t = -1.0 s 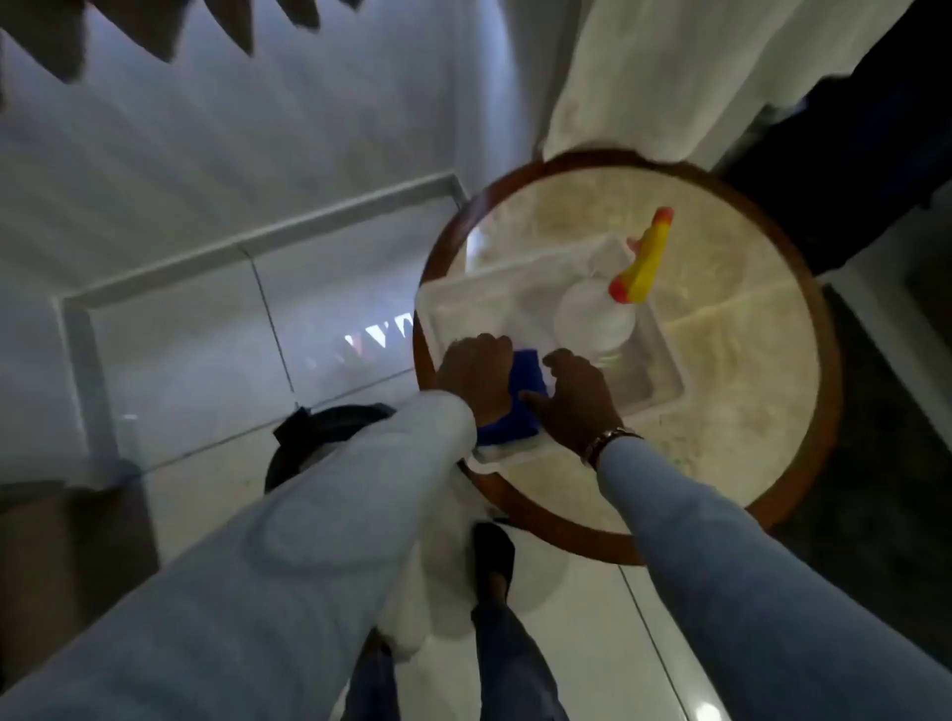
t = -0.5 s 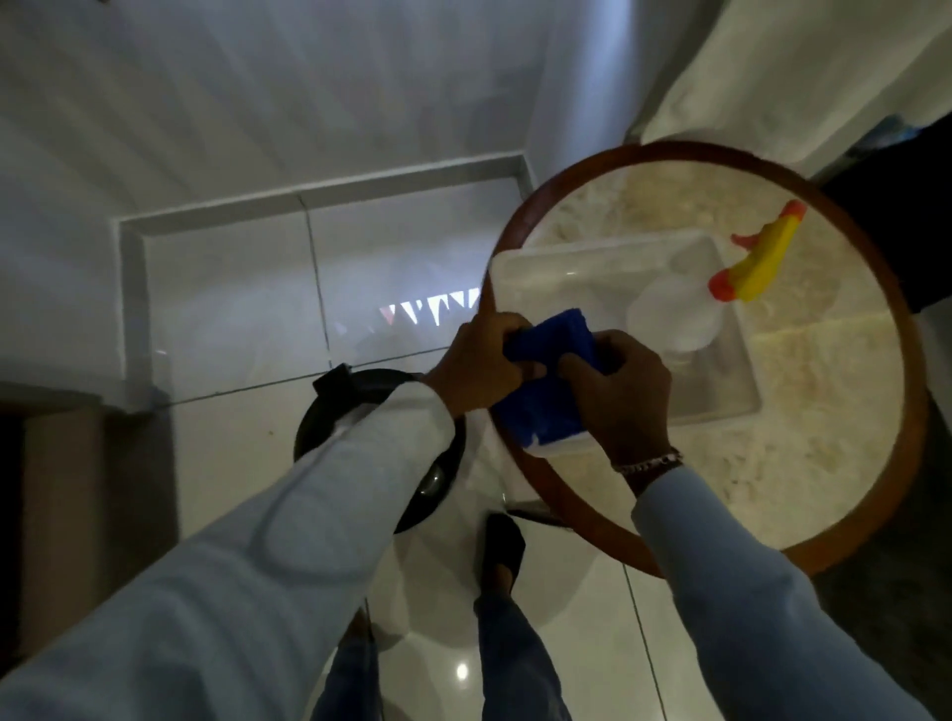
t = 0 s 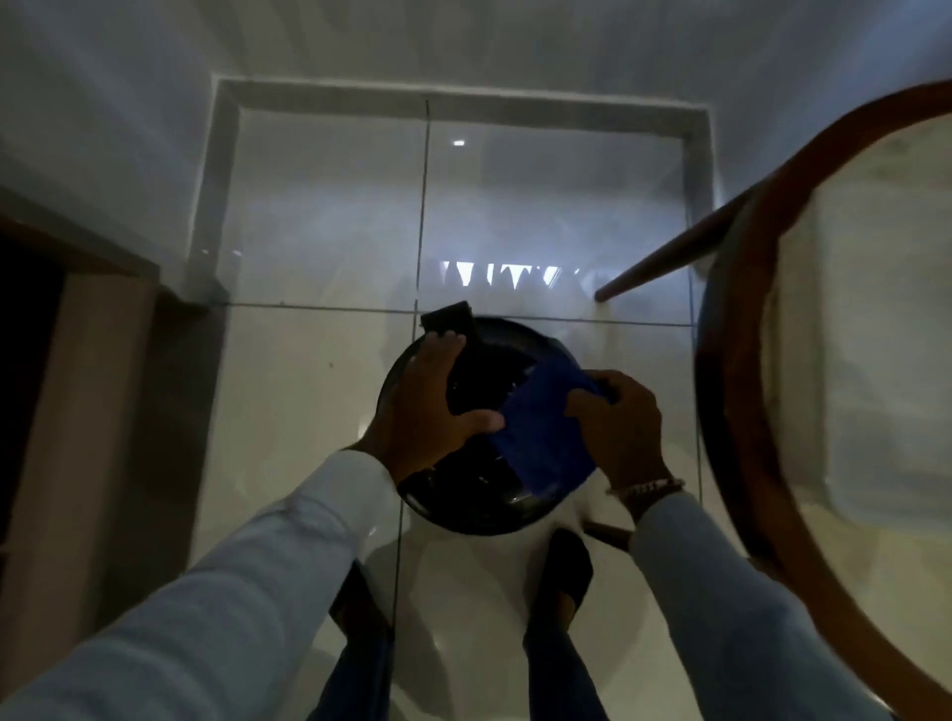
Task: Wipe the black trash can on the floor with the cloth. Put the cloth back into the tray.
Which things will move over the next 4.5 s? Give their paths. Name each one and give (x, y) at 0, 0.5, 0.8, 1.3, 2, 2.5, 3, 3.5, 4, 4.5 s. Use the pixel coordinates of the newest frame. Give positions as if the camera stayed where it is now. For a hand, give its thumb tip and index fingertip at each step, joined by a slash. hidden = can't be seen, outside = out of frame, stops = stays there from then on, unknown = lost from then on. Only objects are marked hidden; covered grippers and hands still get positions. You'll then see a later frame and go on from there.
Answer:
blue cloth: (546, 425) (503, 407) (512, 383) (483, 371) (495, 445) (469, 420) (463, 431) (491, 472) (451, 451) (720, 410)
left hand: (498, 415)/(461, 336) (459, 485)/(451, 362) (460, 483)/(454, 362) (459, 482)/(451, 360) (458, 482)/(449, 361) (449, 462)/(443, 355) (474, 442)/(456, 391) (500, 493)/(497, 435) (430, 457)/(405, 435) (669, 389)/(660, 359)
right hand: (569, 398)/(571, 378) (480, 419)/(513, 365) (495, 374)/(533, 332) (466, 371)/(493, 333) (482, 452)/(498, 408) (522, 381)/(523, 344) (528, 376)/(529, 348) (526, 373)/(531, 345) (468, 428)/(502, 393) (741, 424)/(859, 343)

